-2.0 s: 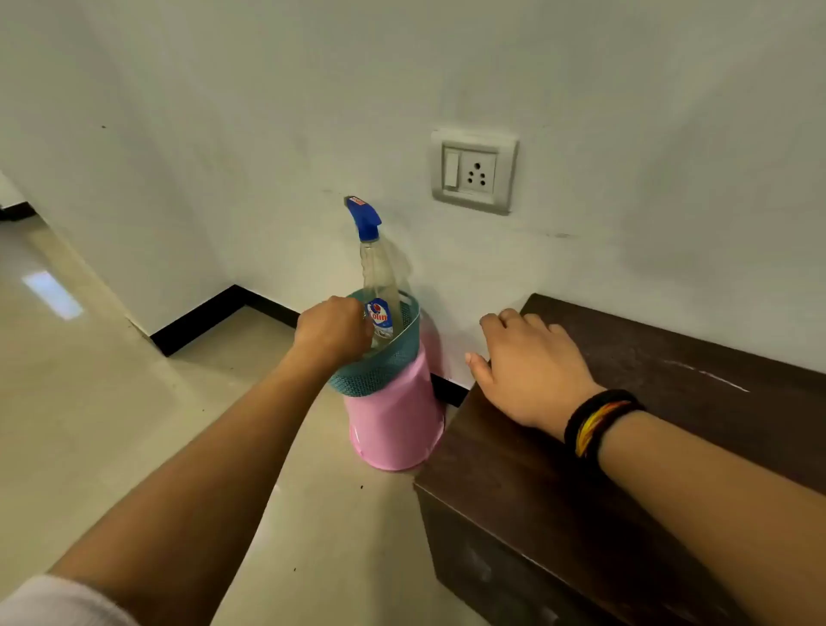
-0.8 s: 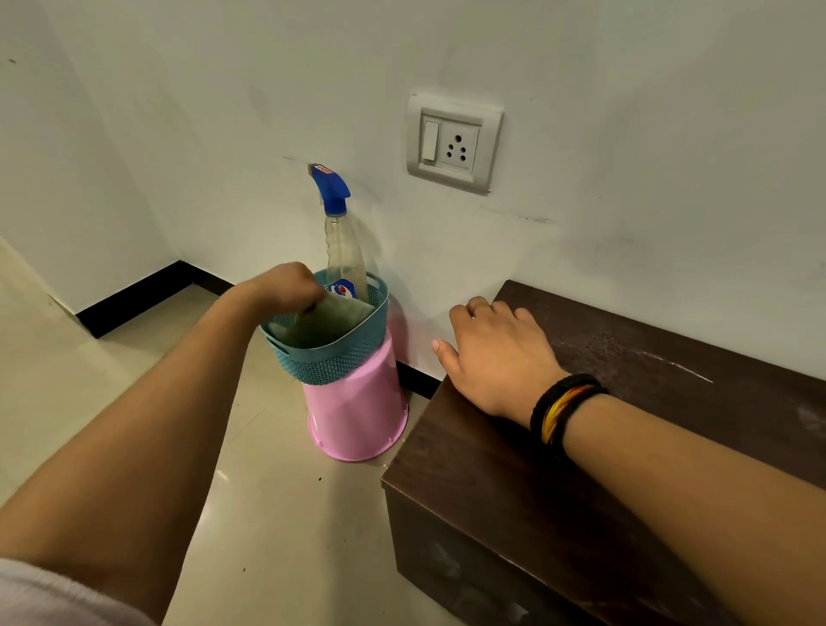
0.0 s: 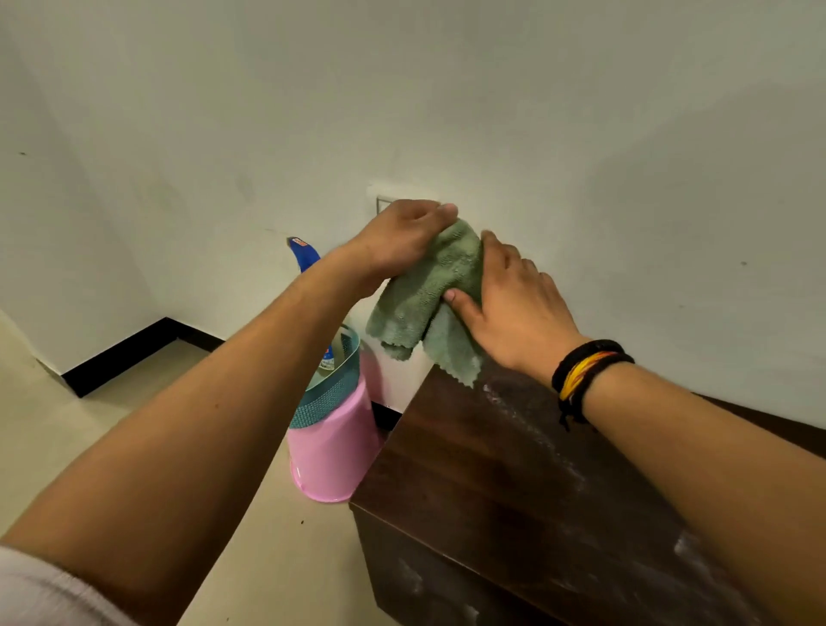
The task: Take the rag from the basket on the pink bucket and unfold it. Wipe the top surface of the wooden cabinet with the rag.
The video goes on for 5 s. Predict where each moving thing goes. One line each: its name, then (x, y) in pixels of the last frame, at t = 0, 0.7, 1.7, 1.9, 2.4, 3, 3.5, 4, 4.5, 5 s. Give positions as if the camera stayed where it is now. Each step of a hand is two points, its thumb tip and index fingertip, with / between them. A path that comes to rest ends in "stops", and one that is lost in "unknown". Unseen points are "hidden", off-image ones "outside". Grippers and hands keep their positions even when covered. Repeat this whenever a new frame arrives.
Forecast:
light green rag: (435, 290) (525, 325) (473, 381) (497, 379) (469, 405) (492, 391) (511, 482) (543, 474) (510, 508) (580, 476)
left hand: (457, 205)/(452, 240) (513, 286)/(523, 282) (519, 381)/(505, 346) (543, 382)/(540, 349) (517, 400)/(505, 362) (542, 385)/(532, 353) (579, 491)/(570, 432) (606, 484)/(600, 428) (590, 531)/(569, 456) (648, 485)/(642, 433)
right hand: (447, 287)/(485, 230) (587, 309)/(584, 303) (567, 396)/(575, 362) (573, 397)/(577, 362) (576, 404)/(578, 369) (614, 436)/(621, 392) (648, 468)/(651, 419) (676, 495)/(678, 435) (694, 516)/(689, 454) (702, 534)/(696, 461)

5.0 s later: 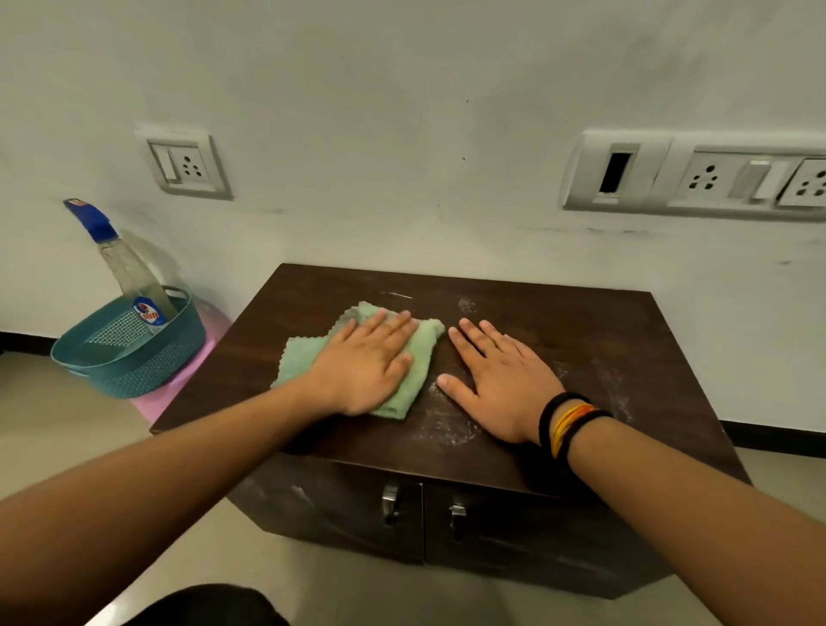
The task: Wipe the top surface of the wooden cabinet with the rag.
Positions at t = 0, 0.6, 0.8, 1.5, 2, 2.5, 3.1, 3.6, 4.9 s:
light green rag: (364, 358) (391, 367) (373, 351) (386, 319) (433, 311) (411, 334) (429, 304) (482, 324) (465, 352)
left hand: (409, 349)/(415, 313) (442, 364)/(446, 324) (419, 341)/(414, 307) (426, 307)/(422, 285) (477, 303)/(478, 282) (458, 323)/(455, 297) (466, 292)/(466, 275) (529, 317)/(533, 297) (511, 338)/(512, 316)
right hand: (441, 371)/(452, 324) (462, 388)/(472, 324) (470, 386)/(477, 324) (490, 369)/(489, 312) (489, 369)/(492, 311) (495, 370)/(503, 311) (504, 365)/(513, 308) (525, 359)/(536, 305) (558, 361)/(562, 311)

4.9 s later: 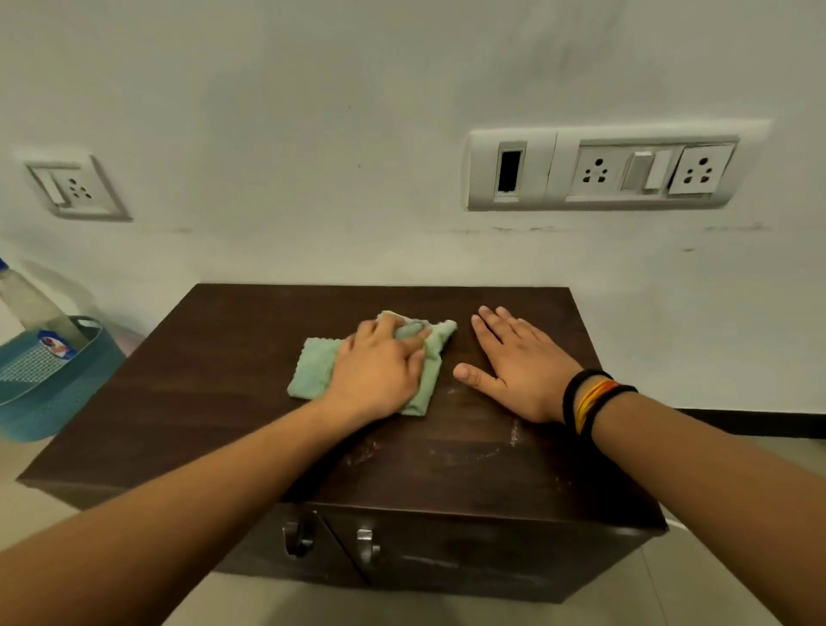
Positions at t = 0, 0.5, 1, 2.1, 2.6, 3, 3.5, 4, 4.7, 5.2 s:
light green rag: (377, 363) (401, 355) (347, 399) (415, 457) (464, 409) (478, 411) (541, 469) (571, 388) (495, 314) (451, 324)
left hand: (421, 345)/(426, 322) (446, 343)/(454, 314) (393, 387)/(406, 348) (475, 457)/(486, 403) (529, 404)/(535, 365) (536, 406)/(539, 365) (611, 487)/(617, 432) (629, 386)/(636, 351) (540, 302)/(537, 280) (498, 311)/(487, 285)
right hand: (457, 367)/(475, 313) (452, 398)/(475, 334) (457, 396)/(474, 338) (515, 445)/(522, 370) (551, 426)/(546, 360) (616, 395)/(573, 349) (689, 389)/(612, 347) (719, 402)/(627, 359) (654, 373)/(603, 352) (627, 347)/(595, 332)

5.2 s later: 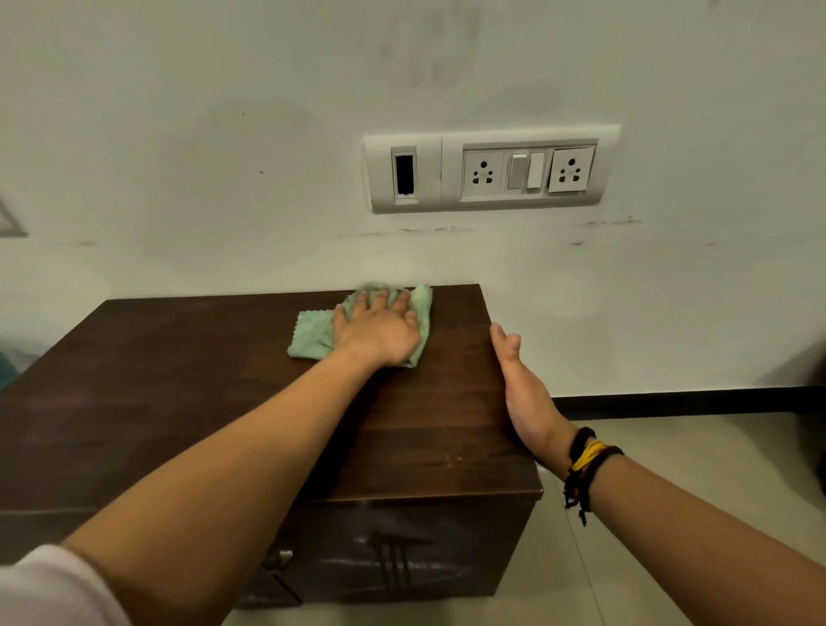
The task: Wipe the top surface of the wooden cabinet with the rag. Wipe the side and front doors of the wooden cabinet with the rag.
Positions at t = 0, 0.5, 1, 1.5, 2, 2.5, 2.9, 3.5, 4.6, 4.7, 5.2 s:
light green rag: (366, 324) (445, 420) (181, 471) outside outside (4, 553) outside (27, 567) (44, 564) (64, 580) (127, 580)
left hand: (409, 308)/(402, 285) (505, 427)/(500, 384) (236, 475)/(256, 421) outside outside outside (33, 513)/outside (5, 565)/outside (33, 570)/(4, 569) (28, 595)/(18, 595) (117, 567)/(125, 570)
right hand: (512, 329)/(494, 321) (499, 328)/(487, 337) (229, 435)/(277, 384) (34, 511)/(74, 427) outside outside outside outside (3, 525)/outside stops

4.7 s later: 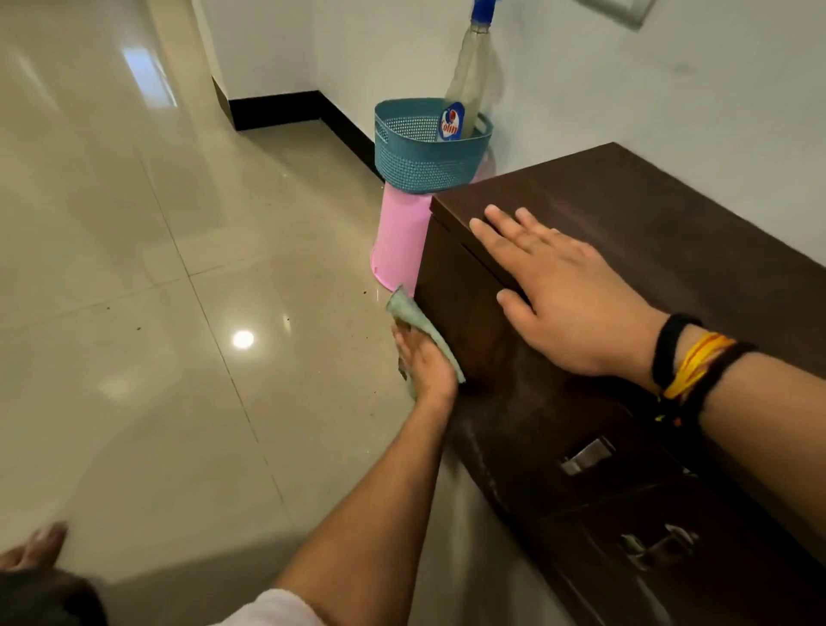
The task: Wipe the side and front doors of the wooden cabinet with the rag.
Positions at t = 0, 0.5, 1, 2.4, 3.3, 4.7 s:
light green rag: (421, 334) (455, 380) (485, 326) (475, 370) (408, 349) (501, 436)
left hand: (407, 324)/(394, 314) (468, 369)/(450, 367) (513, 338)/(483, 289) (488, 378)/(451, 347) (406, 339)/(405, 338) (512, 444)/(478, 421)
right hand: (499, 286)/(476, 212) (502, 289)/(478, 213) (501, 280)/(475, 213) (498, 286)/(474, 213) (496, 279)/(471, 214) (815, 584)/(770, 452)

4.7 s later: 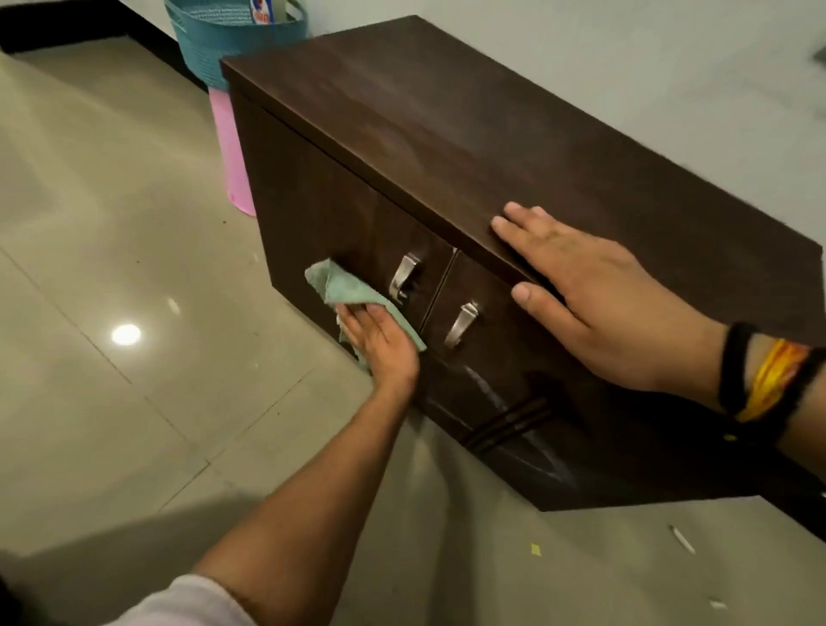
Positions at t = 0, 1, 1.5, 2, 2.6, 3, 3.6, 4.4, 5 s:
light green rag: (360, 302) (515, 370) (619, 415) (581, 409) (606, 389) (521, 436) (443, 374) (566, 503) (368, 307)
right hand: (519, 285)/(498, 214) (658, 357)/(631, 295) (641, 344)/(599, 276) (639, 352)/(597, 283) (649, 348)/(601, 277) (648, 350)/(599, 283) (649, 350)/(599, 284) (647, 351)/(598, 283) (641, 348)/(591, 281)

